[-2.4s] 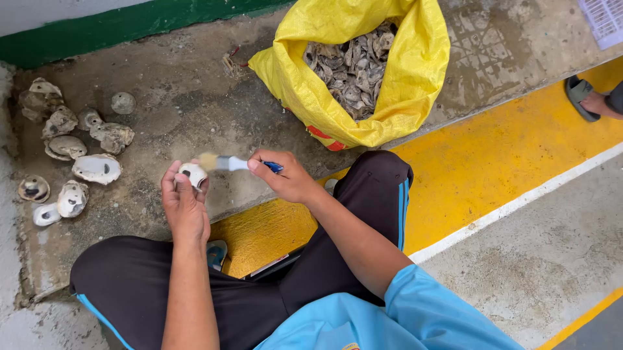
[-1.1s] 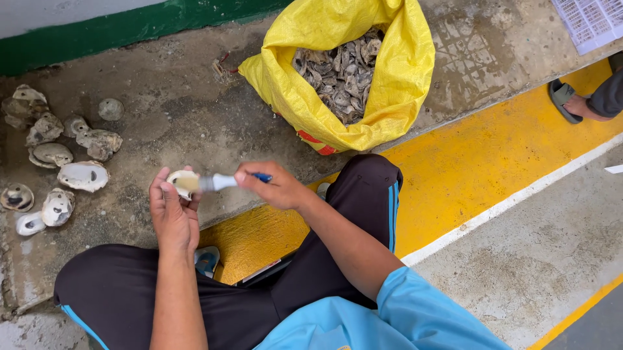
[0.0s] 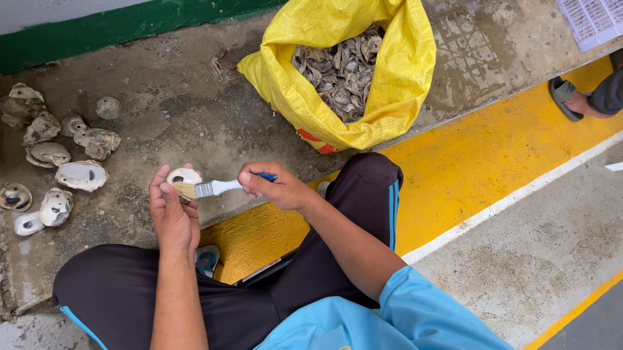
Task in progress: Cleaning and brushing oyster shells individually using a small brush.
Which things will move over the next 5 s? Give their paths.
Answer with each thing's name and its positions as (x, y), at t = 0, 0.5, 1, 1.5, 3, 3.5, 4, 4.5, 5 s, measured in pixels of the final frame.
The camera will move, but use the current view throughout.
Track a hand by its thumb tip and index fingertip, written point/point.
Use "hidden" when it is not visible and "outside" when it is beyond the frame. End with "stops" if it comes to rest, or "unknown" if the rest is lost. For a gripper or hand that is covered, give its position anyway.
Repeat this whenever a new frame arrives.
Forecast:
small white oyster shell: (183, 180) (183, 182) (200, 182) (202, 181) (202, 181) (206, 181) (206, 182) (206, 183) (207, 187)
small brush with white and blue handle: (224, 186) (228, 179) (242, 184) (238, 193) (245, 186) (249, 190) (244, 190) (250, 177) (247, 182)
left hand: (164, 184)/(168, 167) (164, 183)/(168, 168) (189, 183)/(190, 165) (184, 182)/(189, 165) (187, 182)/(193, 167) (195, 184)/(197, 169) (192, 183)/(199, 170) stops
right hand: (243, 176)/(248, 193) (241, 174)/(245, 185) (227, 194)/(226, 188) (227, 204)/(218, 191) (229, 192)/(219, 183) (229, 197)/(220, 191) (226, 199)/(217, 191) (235, 177)/(228, 170) (231, 188)/(222, 180)

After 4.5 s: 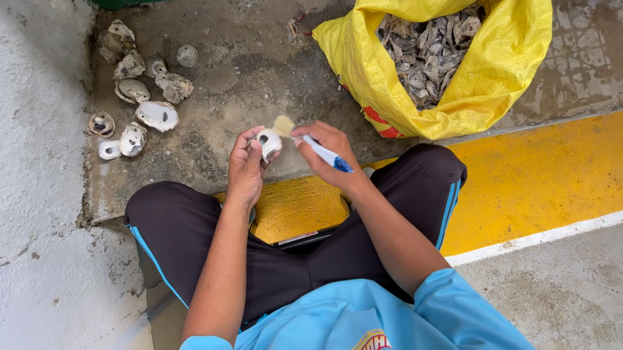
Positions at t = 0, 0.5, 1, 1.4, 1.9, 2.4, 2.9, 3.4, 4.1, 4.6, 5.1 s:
small white oyster shell: (269, 144) (268, 148) (268, 145) (268, 148) (266, 150) (262, 151) (281, 156) (292, 150) (276, 143) stops
small brush with white and blue handle: (313, 146) (311, 150) (322, 142) (323, 141) (321, 142) (320, 143) (306, 156) (320, 147) (330, 122) (328, 131) (320, 127)
left hand: (256, 140)/(263, 129) (253, 143)/(262, 132) (248, 142)/(262, 129) (244, 140)/(264, 130) (235, 143)/(265, 132) (264, 154)/(264, 133) (300, 168)/(284, 133) (305, 170)/(287, 131) (294, 159)/(270, 125) stops
right hand: (299, 143)/(294, 134) (295, 153)/(287, 143) (303, 143)/(301, 130) (302, 143)/(301, 127) (300, 144)/(299, 130) (299, 144)/(300, 131) (291, 157)/(292, 160) (297, 143)/(296, 150) (315, 127)/(309, 118) (309, 138)/(309, 133) (305, 138)/(302, 131)

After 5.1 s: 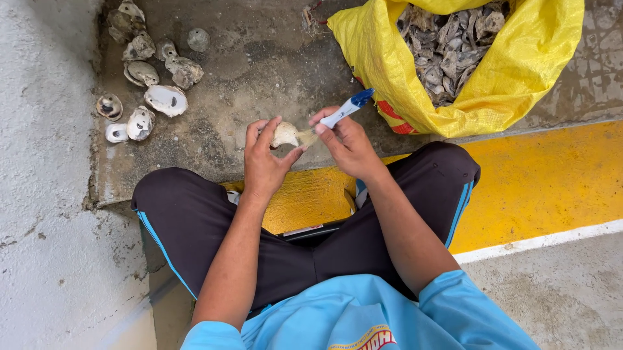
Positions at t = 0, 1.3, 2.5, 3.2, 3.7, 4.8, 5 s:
small white oyster shell: (284, 135) (293, 151) stops
small brush with white and blue handle: (333, 119) (314, 125) (314, 135) (318, 128) (313, 133) (317, 128) (316, 128)
left hand: (304, 151)/(280, 118) (300, 161)/(286, 138) (300, 162)/(291, 141) stops
right hand: (317, 129)/(314, 123) (309, 130)/(311, 120) (308, 138)/(318, 139) (314, 132)/(316, 126) (310, 137)/(316, 137) (312, 134)/(320, 135) (314, 136)/(317, 126)

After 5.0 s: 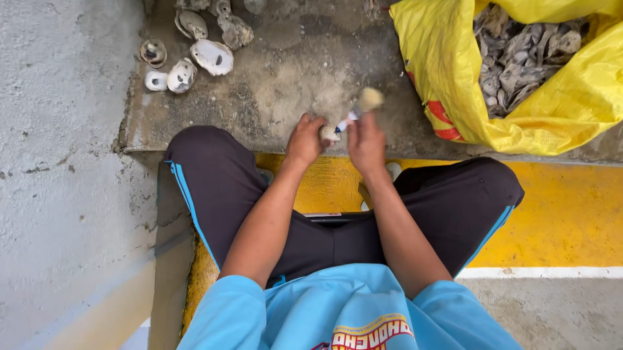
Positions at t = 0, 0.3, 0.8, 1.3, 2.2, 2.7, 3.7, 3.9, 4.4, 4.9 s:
small white oyster shell: (329, 133) (328, 133) (329, 133) (329, 132) (328, 132) (331, 132) (334, 121) (336, 117) (317, 104) (314, 97)
small brush with white and blue handle: (355, 113) (354, 113) (352, 113) (356, 111) (368, 106) (392, 103) (394, 102) (368, 103) (336, 121) (349, 117)
left hand: (330, 143)/(325, 120) (332, 145)/(325, 122) (328, 144)/(325, 121) (330, 142)/(325, 120) (329, 145)/(324, 120) (329, 147)/(327, 117) (339, 125)/(341, 106) (328, 106)/(338, 96) (305, 97)/(315, 88) (307, 99)/(307, 84)
right hand: (352, 121)/(357, 111) (347, 122)/(354, 119) (347, 124)/(354, 123) (348, 121)/(354, 116) (354, 114)/(363, 104) (374, 108)/(384, 97) (381, 112)/(386, 99) (366, 121)/(365, 111) (341, 138)/(341, 125) (351, 125)/(350, 117)

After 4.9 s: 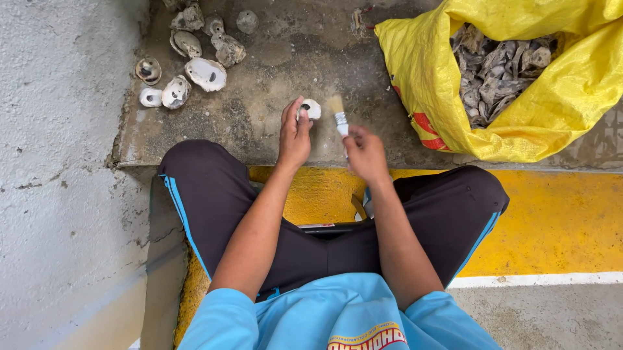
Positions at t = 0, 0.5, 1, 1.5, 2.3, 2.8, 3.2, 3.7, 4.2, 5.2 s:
small white oyster shell: (310, 110) (313, 111) (311, 109) (310, 109) (312, 111) (310, 110) (310, 110) (310, 111) (312, 115) (297, 121)
small brush with white and blue handle: (343, 129) (328, 139) (328, 138) (339, 126) (326, 139) (341, 128) (337, 126) (347, 127) (339, 135) (333, 132)
left hand: (302, 112)/(302, 97) (299, 110)/(304, 96) (295, 110)/(303, 96) (293, 110)/(302, 94) (300, 111)/(304, 95) (294, 111)/(303, 96) (297, 110)/(303, 96) (299, 110)/(304, 98) (313, 117)/(306, 101) (289, 112)/(301, 95)
right hand: (345, 137)/(344, 129) (329, 149)/(330, 134) (331, 145)/(326, 129) (342, 135)/(345, 123) (330, 145)/(328, 135) (344, 137)/(347, 122) (342, 139)/(342, 121) (350, 137)/(353, 120) (342, 145)/(340, 133) (342, 145)/(337, 133)

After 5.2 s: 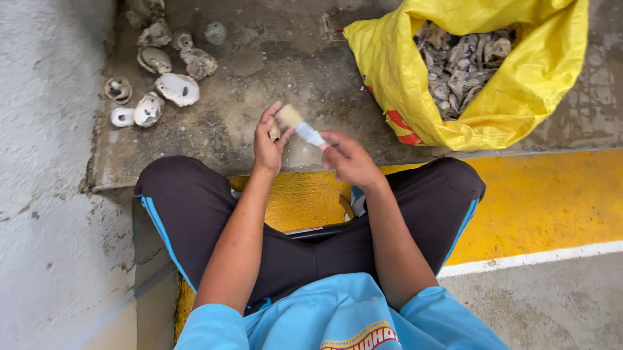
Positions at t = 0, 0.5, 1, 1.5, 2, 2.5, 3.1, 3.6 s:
small white oyster shell: (276, 129) (283, 123) (282, 124) (283, 124) (285, 120) (284, 126) (281, 127) (285, 131)
small brush with white and blue handle: (312, 137) (334, 133) (340, 131) (325, 138) (316, 129) (336, 129) (334, 135) (333, 141)
left hand: (268, 122)/(278, 103) (273, 112)/(293, 93) (272, 112)/(292, 93) (274, 113)/(295, 94) (274, 108)/(294, 91) (271, 116)/(293, 98) (273, 117)/(289, 95) (279, 117)/(283, 99)
right hand: (323, 149)/(316, 138) (341, 144)/(335, 134) (343, 143)/(338, 136) (329, 152)/(325, 143) (328, 146)/(320, 140) (340, 142)/(338, 133) (339, 146)/(338, 141) (339, 151)/(339, 147)

